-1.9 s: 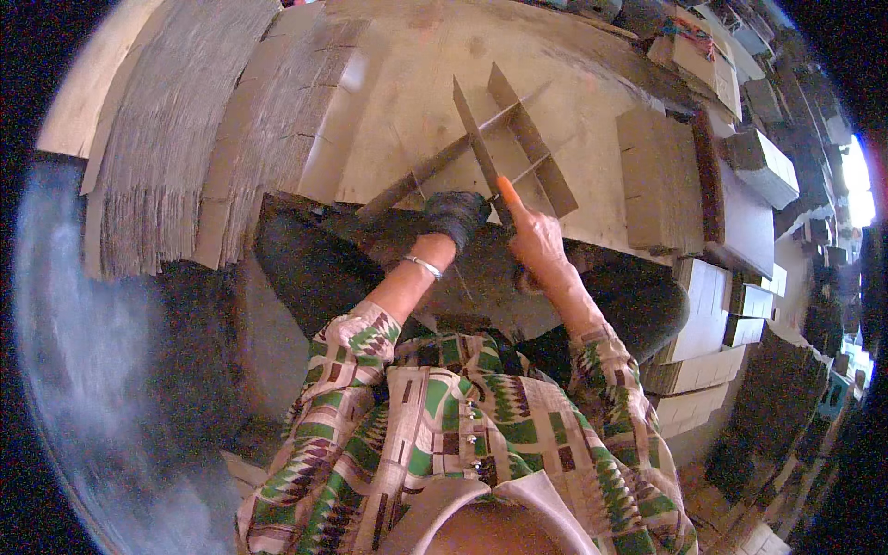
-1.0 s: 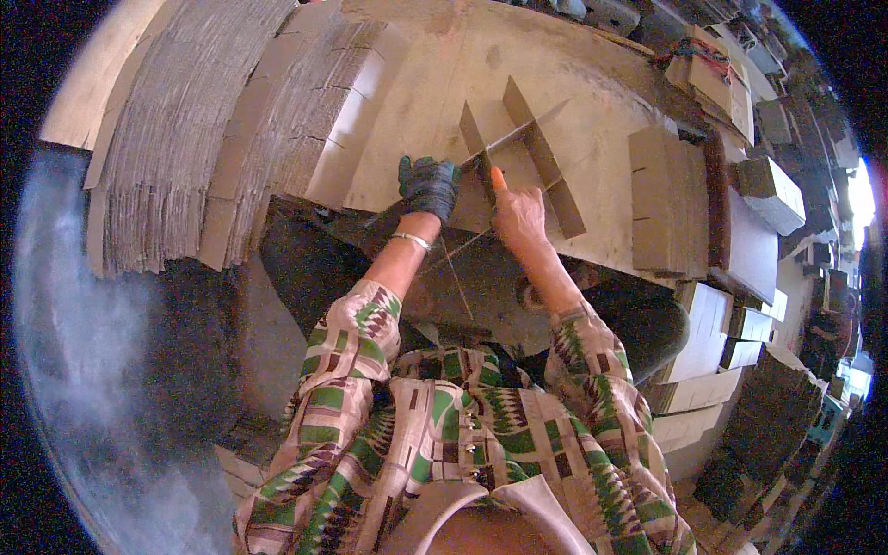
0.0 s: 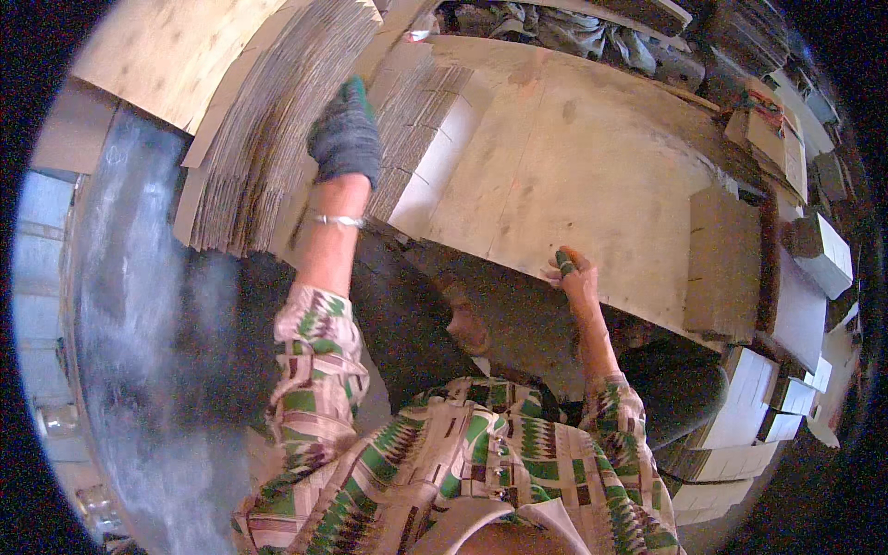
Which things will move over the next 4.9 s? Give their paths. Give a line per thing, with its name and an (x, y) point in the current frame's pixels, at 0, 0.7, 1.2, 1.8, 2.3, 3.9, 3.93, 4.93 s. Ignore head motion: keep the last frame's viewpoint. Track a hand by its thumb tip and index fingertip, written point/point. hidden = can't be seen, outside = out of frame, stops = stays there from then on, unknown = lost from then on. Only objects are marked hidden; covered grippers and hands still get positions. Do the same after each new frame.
cardboard divider grid: (358, 104) (325, 154) (325, 154) (325, 154) (325, 154) hidden hidden hidden
short slotted cardboard strip: hidden hidden (696, 216) (544, 194) (533, 212) (496, 278) (491, 278) (472, 264)
long slotted cardboard strip: hidden hidden (458, 148) (555, 232) (577, 232) (558, 265) (557, 266) (562, 246)
left hand: (368, 103)/(359, 94) (395, 191)/(369, 160) (433, 199)/(428, 192) (523, 263)/(519, 257) (447, 212)/(408, 173) (493, 215)/(487, 208) (493, 217)/(486, 206) (565, 244)/(559, 246)
right hand: (559, 253)/(558, 246) (654, 266)/(682, 235) (697, 278)/(704, 255) (577, 271)/(573, 222) (577, 264)/(576, 220) (549, 290)/(538, 263) (548, 288)/(537, 257) (631, 265)/(647, 211)

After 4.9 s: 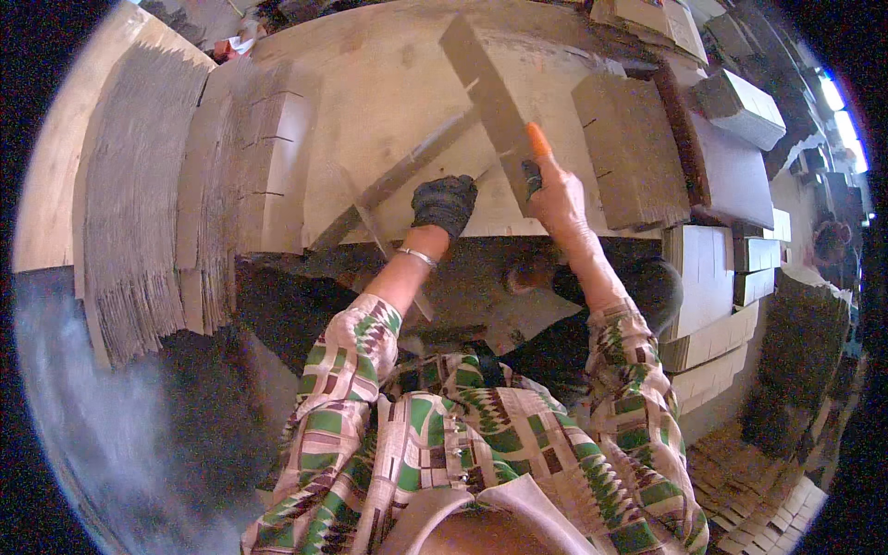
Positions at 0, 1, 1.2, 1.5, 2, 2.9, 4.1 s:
short slotted cardboard strip: (382, 243) (383, 248) (384, 254) (386, 245) (394, 232) (403, 232) hidden
long slotted cardboard strip: (465, 191) (467, 210) (461, 215) (465, 209) (469, 203) (464, 212) hidden
long slotted cardboard strip: (409, 166) (410, 171) (409, 171) (413, 170) (419, 165) (417, 170) (214, 150)
short slotted cardboard strip: (493, 111) (474, 149) (477, 154) (491, 156) (491, 156) (492, 151) hidden
short slotted cardboard strip: hidden hidden hidden (627, 149) (613, 142) (449, 167) hidden
left hand: (466, 189)/(462, 192) (436, 148)/(429, 151) (437, 152)/(419, 140) (438, 213)/(414, 183) (439, 235)/(436, 226) (446, 230)/(447, 229) (223, 160)/(214, 150)
right hand: (540, 188)/(537, 129) (517, 203)/(498, 152) (533, 194)/(528, 145) (642, 185)/(648, 175) (627, 182)/(636, 179) (500, 236)/(481, 184) (450, 211)/(449, 205)

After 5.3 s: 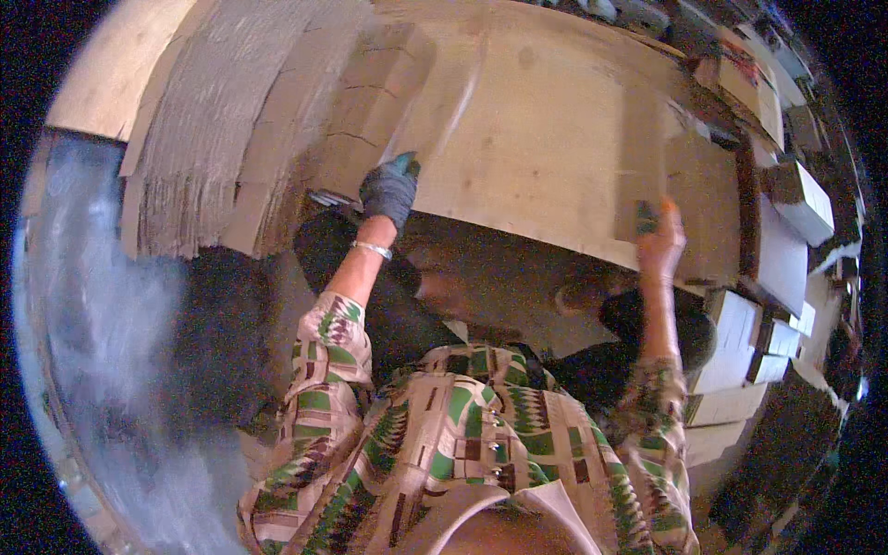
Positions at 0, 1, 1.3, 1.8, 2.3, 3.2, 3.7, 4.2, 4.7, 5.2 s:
short slotted cardboard strip: (641, 153) (540, 144) (516, 156) (515, 164) (511, 157) (520, 221) (461, 228) (450, 225) (444, 216) (448, 227)
long slotted cardboard strip: (444, 132) (558, 177) (560, 185) (561, 187) (576, 185) (568, 220) (515, 223) (530, 201) (544, 206) (544, 208)
long slotted cardboard strip: hidden hidden hidden hidden (385, 110) (519, 165) (496, 166) (494, 164) stops
short slotted cardboard strip: hidden hidden hidden hidden hidden hidden hidden (723, 180) (592, 144) (586, 147)
left hand: (418, 167)/(412, 159) (508, 211)/(507, 204) (511, 217)/(515, 210) (517, 226)/(509, 204) (366, 160)/(353, 143) (501, 171)/(477, 142) (462, 180)/(452, 163) (555, 200)/(547, 178) (553, 204)/(544, 204) (529, 150)/(516, 145)
right hand: (656, 228)/(665, 197) (578, 238)/(594, 184) (558, 239)/(555, 187) (555, 244)/(549, 197) (536, 201)/(532, 155) (570, 219)/(575, 173) (529, 231)/(516, 193) (719, 233)/(728, 221) (594, 206)/(610, 159) (590, 206)/(608, 159)

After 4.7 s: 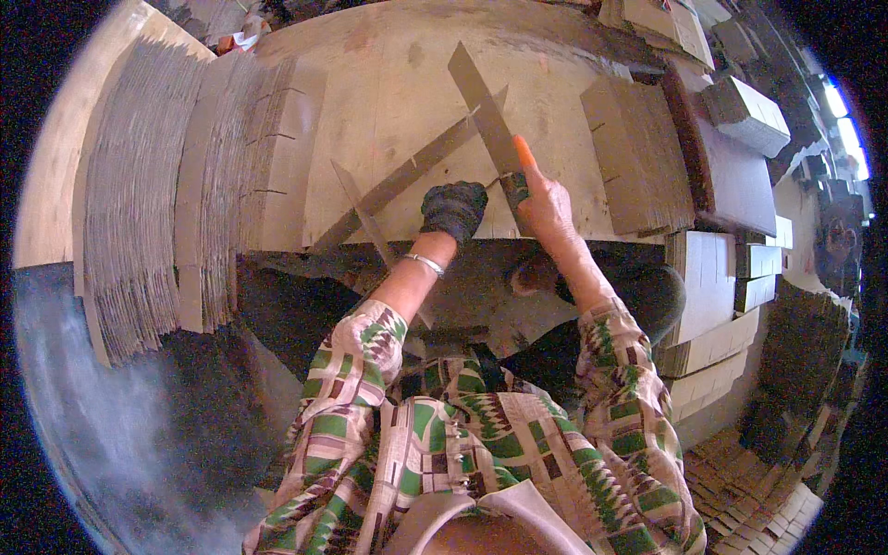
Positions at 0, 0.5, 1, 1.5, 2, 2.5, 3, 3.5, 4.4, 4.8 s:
short slotted cardboard strip: (377, 239) (385, 248) (383, 253) (388, 262) (388, 248) (399, 244) (399, 236) (405, 233) hidden hidden
long slotted cardboard strip: (472, 201) (473, 203) (469, 211) (467, 219) (469, 213) (461, 216) (462, 211) (470, 203) hidden hidden
long slotted cardboard strip: (409, 172) (408, 174) (408, 179) (414, 173) (415, 176) (414, 175) (411, 174) (419, 168) (232, 141) (210, 181)
short slotted cardboard strip: (493, 132) (489, 135) (478, 139) (484, 160) (494, 164) (494, 164) (493, 155) (499, 155) hidden hidden
short slotted cardboard strip: hidden hidden hidden hidden (628, 147) (638, 126) (448, 167) (444, 179) hidden hidden
left hand: (479, 197)/(472, 199) (442, 151)/(431, 149) (429, 151)/(428, 158) (441, 148)/(434, 154) (448, 218)/(425, 190) (446, 233)/(438, 232) (443, 232)/(442, 227) (450, 227)/(447, 222) (241, 139)/(237, 134) (228, 177)/(212, 171)
right hand: (519, 188)/(521, 138) (515, 189)/(519, 138) (523, 204)/(512, 145) (522, 195)/(514, 144) (662, 185)/(664, 180) (641, 190)/(648, 151) (503, 241)/(481, 190) (489, 232)/(469, 197) (454, 213)/(451, 206) (484, 239)/(475, 223)

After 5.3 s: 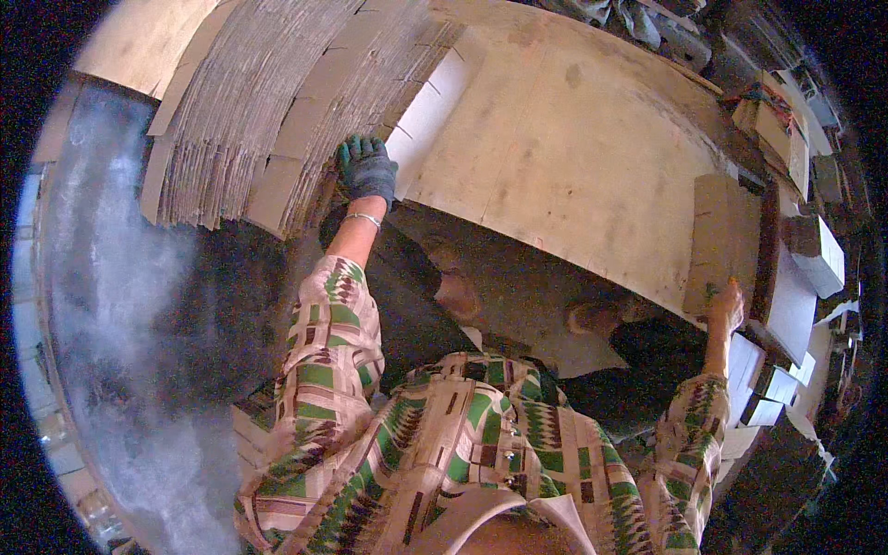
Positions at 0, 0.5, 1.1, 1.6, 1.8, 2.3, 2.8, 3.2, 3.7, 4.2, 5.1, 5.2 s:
short slotted cardboard strip: (713, 243) (617, 174) (552, 143) (555, 160) (539, 174) (541, 171) (509, 151) (529, 205) (522, 239) (491, 235) (470, 224) (470, 225)
long slotted cardboard strip: (420, 118) (469, 119) (459, 106) (572, 186) (571, 201) (590, 200) (571, 205) (579, 242) (574, 234) (568, 230) (569, 210) (569, 209)
long slotted cardboard strip: hidden hidden hidden hidden hidden (427, 111) (490, 148) (539, 182) (541, 176) (539, 164) (512, 167) (512, 167)
left hand: (396, 165)/(376, 140) (426, 154)/(414, 160) (435, 140)/(432, 139) (519, 226)/(523, 215) (529, 233)/(533, 219) (403, 165)/(383, 128) (468, 167)/(468, 161) (516, 199)/(505, 192) (525, 178)/(517, 173) (548, 194)/(539, 158) (579, 207)/(570, 205) (582, 204)/(573, 201)
right hand: (723, 290)/(730, 276) (631, 263)/(645, 217) (573, 241)/(594, 183) (579, 249)/(592, 197) (572, 255)/(569, 201) (566, 212)/(570, 163) (549, 223)/(546, 166) (548, 247)/(541, 202) (582, 247)/(576, 227) (690, 261)/(718, 233) (618, 231)/(636, 182) (618, 230)/(636, 182)

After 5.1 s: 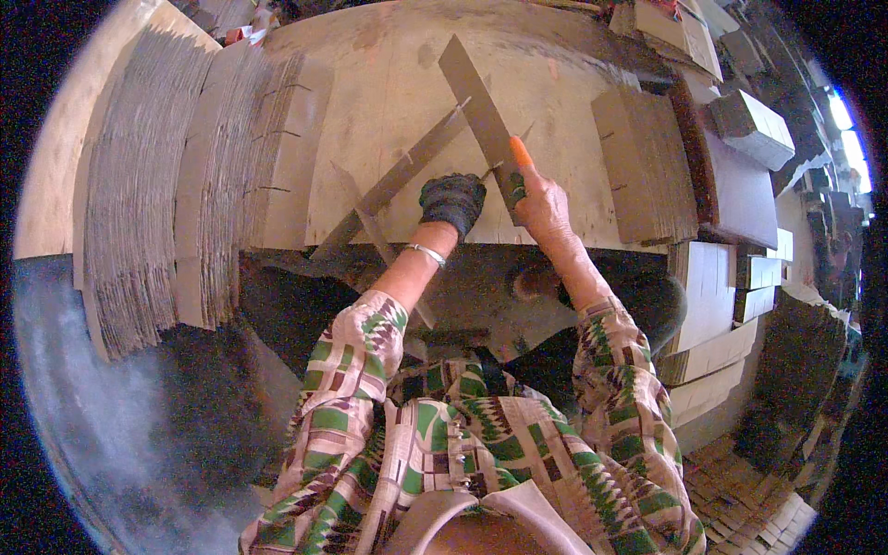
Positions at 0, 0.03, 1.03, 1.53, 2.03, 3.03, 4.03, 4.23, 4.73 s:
short slotted cardboard strip: (380, 243) (380, 243) (384, 257) (396, 239) (400, 234) hidden hidden hidden hidden
long slotted cardboard strip: (469, 191) (468, 191) (462, 213) (464, 209) (461, 211) hidden hidden hidden hidden
long slotted cardboard strip: (400, 173) (399, 174) (412, 170) (413, 174) (411, 174) (409, 160) (208, 187) stops
short slotted cardboard strip: (486, 125) (484, 125) (489, 161) (489, 161) (491, 154) hidden hidden hidden hidden
short slotted cardboard strip: hidden hidden hidden (638, 162) (451, 162) hidden hidden hidden hidden
short slotted cardboard strip: hidden hidden hidden hidden hidden hidden (646, 167) (641, 163) (413, 146)
long slotted cardboard strip: hidden hidden hidden hidden hidden hidden (313, 146) (304, 157) (435, 174)
left hand: (477, 185)/(469, 186) (479, 182)/(470, 181) (432, 172)/(411, 153) (442, 237)/(424, 212) (440, 233)/(437, 231) (381, 171)/(380, 167) (309, 211)/(273, 186) (289, 201)/(278, 197) (407, 211)/(406, 206)
right hand: (523, 193)/(520, 139) (522, 193)/(520, 140) (641, 198)/(653, 182) (664, 199)/(666, 184) (500, 236)/(488, 187) (445, 200)/(440, 189) (633, 202)/(656, 175) (664, 201)/(675, 182) (490, 222)/(472, 164)

